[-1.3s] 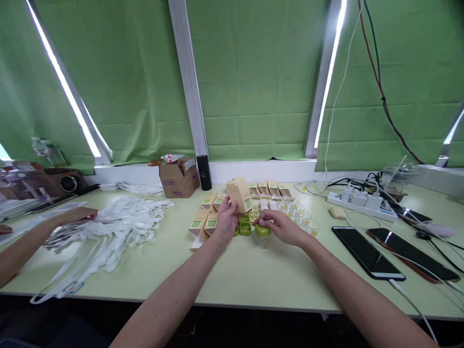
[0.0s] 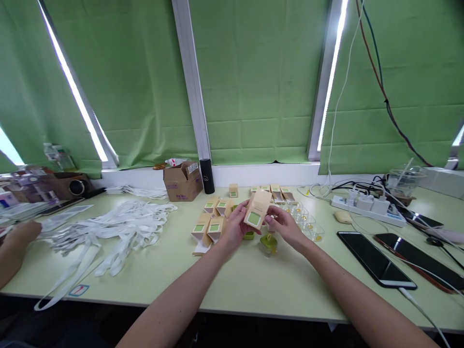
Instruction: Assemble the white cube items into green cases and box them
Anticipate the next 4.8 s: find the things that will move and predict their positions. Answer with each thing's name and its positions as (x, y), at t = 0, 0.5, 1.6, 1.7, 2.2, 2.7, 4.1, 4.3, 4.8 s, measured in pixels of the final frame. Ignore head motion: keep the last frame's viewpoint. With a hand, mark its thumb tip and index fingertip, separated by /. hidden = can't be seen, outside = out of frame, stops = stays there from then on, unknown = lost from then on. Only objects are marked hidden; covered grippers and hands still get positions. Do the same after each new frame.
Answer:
tan cardboard product box with green label: (257, 210) (267, 203) (264, 206) (265, 206) (267, 203) (267, 204) (269, 211) (269, 207) (273, 220)
left hand: (248, 207)/(252, 202) (256, 215)/(255, 200) (259, 220)/(255, 204) (258, 224)/(255, 205) (260, 218)/(256, 205) (256, 215)/(257, 205) (254, 209)/(255, 210) (260, 216)/(257, 213) (256, 222)/(256, 222)
right hand: (263, 216)/(259, 213) (270, 207)/(267, 209) (265, 213)/(265, 209) (265, 212)/(265, 209) (268, 208)/(266, 211) (269, 208)/(266, 212) (272, 208)/(270, 209) (274, 209)/(269, 209) (284, 202)/(284, 203)

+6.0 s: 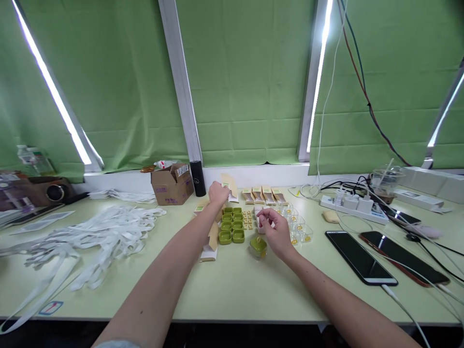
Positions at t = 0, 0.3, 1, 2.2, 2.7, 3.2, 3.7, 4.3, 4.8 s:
tan cardboard product box with green label: (230, 187) (232, 189) (237, 196) stops
green case: (258, 244) (258, 244) (258, 244) (252, 217) (250, 215) (250, 213) (249, 220) (242, 214) (236, 210)
clear plastic container: (257, 249) (257, 249) (257, 249) (258, 223) (257, 218) (253, 223) (253, 227) (253, 222) (273, 222)
left hand: (229, 188)/(224, 188) (234, 189)/(230, 190) (238, 196)/(236, 191) (253, 227)/(256, 209) (251, 227)/(251, 204) (252, 220)/(250, 208) (248, 213)/(247, 218) (241, 208)/(239, 210) (235, 203)/(232, 207)
right hand: (261, 216)/(258, 218) (259, 215)/(257, 218) (264, 211)/(262, 213) (261, 210)/(253, 220) (255, 220)/(259, 208) (257, 217)/(258, 212) (252, 227)/(254, 213) (252, 231)/(253, 213) (270, 223)/(269, 226)

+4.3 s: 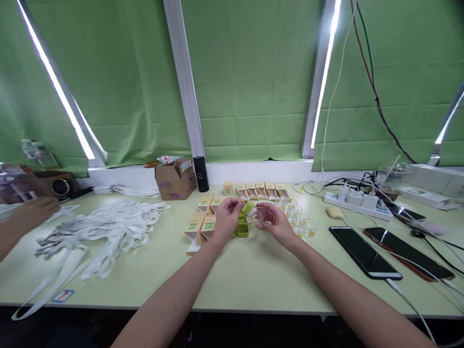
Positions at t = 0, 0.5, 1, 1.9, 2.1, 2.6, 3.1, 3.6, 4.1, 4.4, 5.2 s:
clear plastic container: (257, 217) (278, 216) (315, 236) (317, 241) stops
left hand: (246, 202)/(243, 205) (239, 198)/(236, 202) (240, 198)/(237, 202) (240, 203)/(237, 205) (239, 208)/(238, 206) (246, 208)/(245, 209) (250, 213)/(252, 201) (251, 210)/(248, 202) (254, 212)/(250, 202) (256, 212)/(253, 202) (253, 210)/(254, 201)
right hand: (256, 225)/(257, 208) (274, 218)/(274, 220) (311, 235)/(310, 240) (272, 212)/(268, 200) (249, 216)/(243, 198) (246, 216)/(249, 202) (251, 213)/(254, 198) (252, 215)/(259, 197) (253, 211)/(262, 199) (254, 210)/(258, 200) (257, 213)/(250, 203)

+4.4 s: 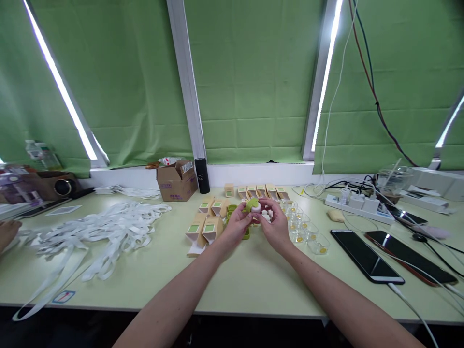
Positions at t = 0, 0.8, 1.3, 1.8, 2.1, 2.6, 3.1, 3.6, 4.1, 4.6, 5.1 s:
white rounded cube: (256, 208) (256, 209) (255, 212) (255, 212) (253, 212) (254, 212) (259, 207) (265, 202) (267, 201) (277, 222) (279, 232)
left hand: (257, 214)/(254, 204) (254, 212)/(256, 203) (256, 214)/(255, 205) (252, 216)/(256, 206) (251, 214)/(257, 207) (252, 213)/(256, 207) (252, 214)/(250, 204) (245, 207)/(241, 196) (245, 206)/(242, 196) (247, 209)/(244, 197) (248, 209)/(245, 198)
right hand: (255, 212)/(259, 203) (258, 215)/(251, 205) (256, 216)/(250, 206) (256, 216)/(249, 207) (258, 217)/(249, 208) (257, 216)/(251, 209) (260, 205)/(260, 202) (270, 200)/(267, 198) (263, 205)/(265, 195) (286, 228)/(274, 221) (292, 238)/(278, 234)

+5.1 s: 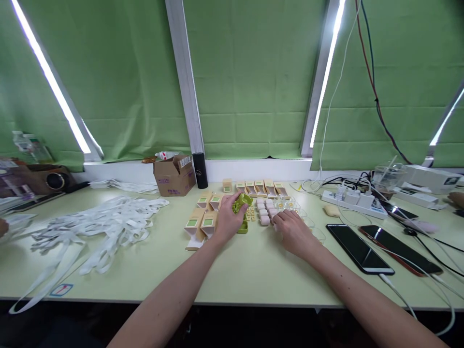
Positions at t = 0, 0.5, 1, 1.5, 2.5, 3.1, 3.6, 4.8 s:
green case: (245, 201) (245, 199) (250, 199) (257, 205) (256, 207) (255, 208) (255, 208) (250, 210)
left hand: (246, 204)/(243, 193) (248, 204)/(243, 193) (246, 198)/(252, 202) (253, 206)/(252, 205) (249, 208)/(250, 207) (252, 209)/(250, 210) (252, 210)/(252, 196) (251, 216)/(255, 206)
right hand: (289, 232)/(275, 228) (281, 209)/(271, 202) (250, 211)/(252, 195) (254, 210)/(253, 198) (252, 212)/(252, 199) (251, 213)/(250, 202) (254, 215)/(251, 197) (260, 209)/(252, 209)

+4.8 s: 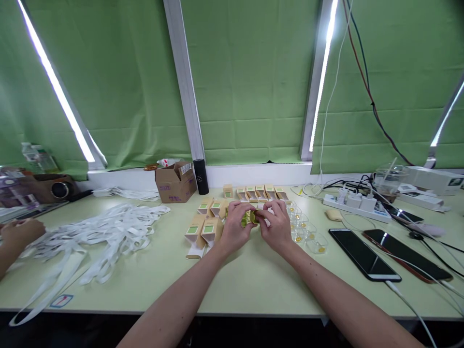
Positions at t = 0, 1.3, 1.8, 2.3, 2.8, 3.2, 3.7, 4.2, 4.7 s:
green case: (251, 216) (250, 212) (243, 204) (244, 203) (237, 200) (235, 199) (238, 199) (242, 225) (244, 246)
small yellow ring: hidden (254, 216) (255, 226) (255, 229) stops
left hand: (252, 222)/(256, 212) (246, 217)/(250, 205) (241, 210)/(239, 198) (243, 210)/(239, 198) (237, 200)/(235, 207) (231, 199)/(231, 206) (244, 203)/(240, 208) unknown
right hand: (260, 215)/(253, 215) (258, 214)/(256, 218) (258, 224)/(256, 227) (259, 227)/(258, 232) (244, 251)/(244, 255) (242, 258)/(245, 262) (261, 215)/(262, 224) (261, 217)/(261, 224) (259, 219)/(260, 227)

